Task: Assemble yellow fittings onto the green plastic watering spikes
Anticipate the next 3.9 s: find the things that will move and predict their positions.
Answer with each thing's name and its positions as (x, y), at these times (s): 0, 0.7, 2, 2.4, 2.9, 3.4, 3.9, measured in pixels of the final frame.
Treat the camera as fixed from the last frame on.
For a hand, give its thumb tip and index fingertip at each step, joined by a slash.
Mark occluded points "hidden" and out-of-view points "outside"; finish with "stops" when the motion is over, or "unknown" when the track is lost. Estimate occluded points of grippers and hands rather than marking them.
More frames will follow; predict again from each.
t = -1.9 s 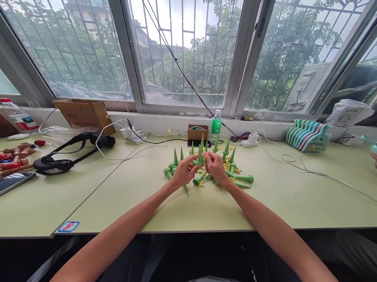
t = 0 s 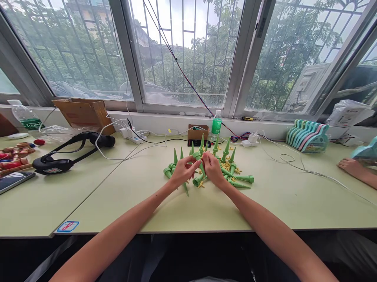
left hand: (201, 163)/(198, 166) (203, 166)/(198, 167) (203, 166)/(199, 164) (197, 157)/(195, 161) stops

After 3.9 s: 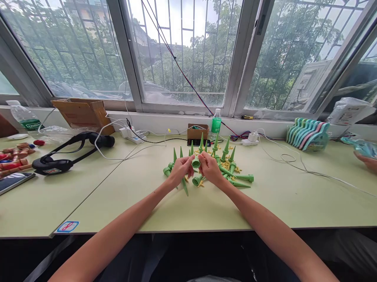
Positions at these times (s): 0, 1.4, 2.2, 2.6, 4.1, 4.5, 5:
left hand: (196, 157)/(195, 166) (196, 157)/(196, 165) (195, 157)/(194, 166) (196, 157)/(194, 166) (200, 162)/(195, 159) (199, 160)/(197, 159) (195, 154)/(193, 153)

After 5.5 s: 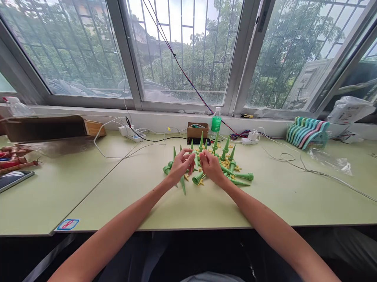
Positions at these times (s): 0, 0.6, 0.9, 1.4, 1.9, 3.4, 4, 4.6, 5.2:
left hand: (196, 155)/(194, 153) (201, 164)/(197, 155) (201, 163)/(198, 156) (192, 151)/(194, 156) (191, 152)/(194, 167) (199, 160)/(202, 156) (195, 154)/(194, 168) (196, 156)/(194, 166) (202, 163)/(195, 164)

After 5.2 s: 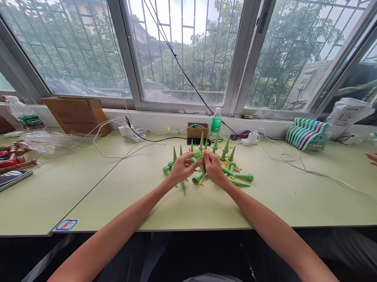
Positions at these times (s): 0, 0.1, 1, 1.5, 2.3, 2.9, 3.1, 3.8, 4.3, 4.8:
left hand: (202, 163)/(195, 164) (202, 163)/(195, 164) (200, 162)/(200, 156) (199, 160)/(200, 154) (194, 151)/(197, 167) (195, 155)/(194, 164) (195, 155)/(195, 163) (200, 161)/(200, 159) (199, 159)/(200, 158) (192, 151)/(193, 160)

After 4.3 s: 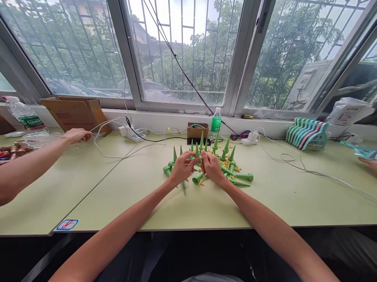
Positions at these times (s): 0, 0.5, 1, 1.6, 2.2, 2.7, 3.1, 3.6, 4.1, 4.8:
green plastic watering spike: (197, 154) (198, 154) (196, 157) (197, 160) (199, 163) (197, 158) (197, 155) (197, 157) stops
left hand: (200, 159)/(201, 158) (192, 151)/(193, 160) (195, 154)/(196, 168) (196, 155)/(196, 166) (199, 160)/(198, 162) (202, 162)/(200, 156) (201, 161)/(199, 153) (192, 152)/(195, 169) (193, 151)/(197, 171) (193, 153)/(196, 165)

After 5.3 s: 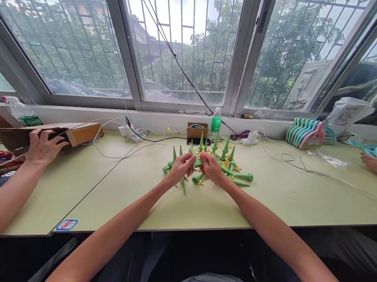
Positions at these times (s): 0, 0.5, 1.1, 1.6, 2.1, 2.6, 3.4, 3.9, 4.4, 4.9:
green plastic watering spike: (196, 160) (197, 156) (195, 153) (195, 154) (196, 153) (197, 154) (194, 161) (194, 160) (192, 163) (192, 166)
left hand: (196, 157)/(193, 164) (200, 160)/(194, 165) (199, 157)/(196, 162) (196, 156)/(199, 162) (196, 156)/(197, 160) (196, 155)/(195, 164) (196, 154)/(194, 159) (197, 162)/(192, 167) (195, 165)/(188, 174) (194, 167)/(189, 173)
right hand: (200, 154)/(203, 163) (199, 153)/(205, 166) (199, 154)/(201, 165) (198, 157)/(203, 166) (194, 160)/(202, 166) (190, 164)/(200, 168) (196, 157)/(204, 164) (205, 150)/(206, 160) (202, 152)/(205, 162) (198, 160)/(199, 164)

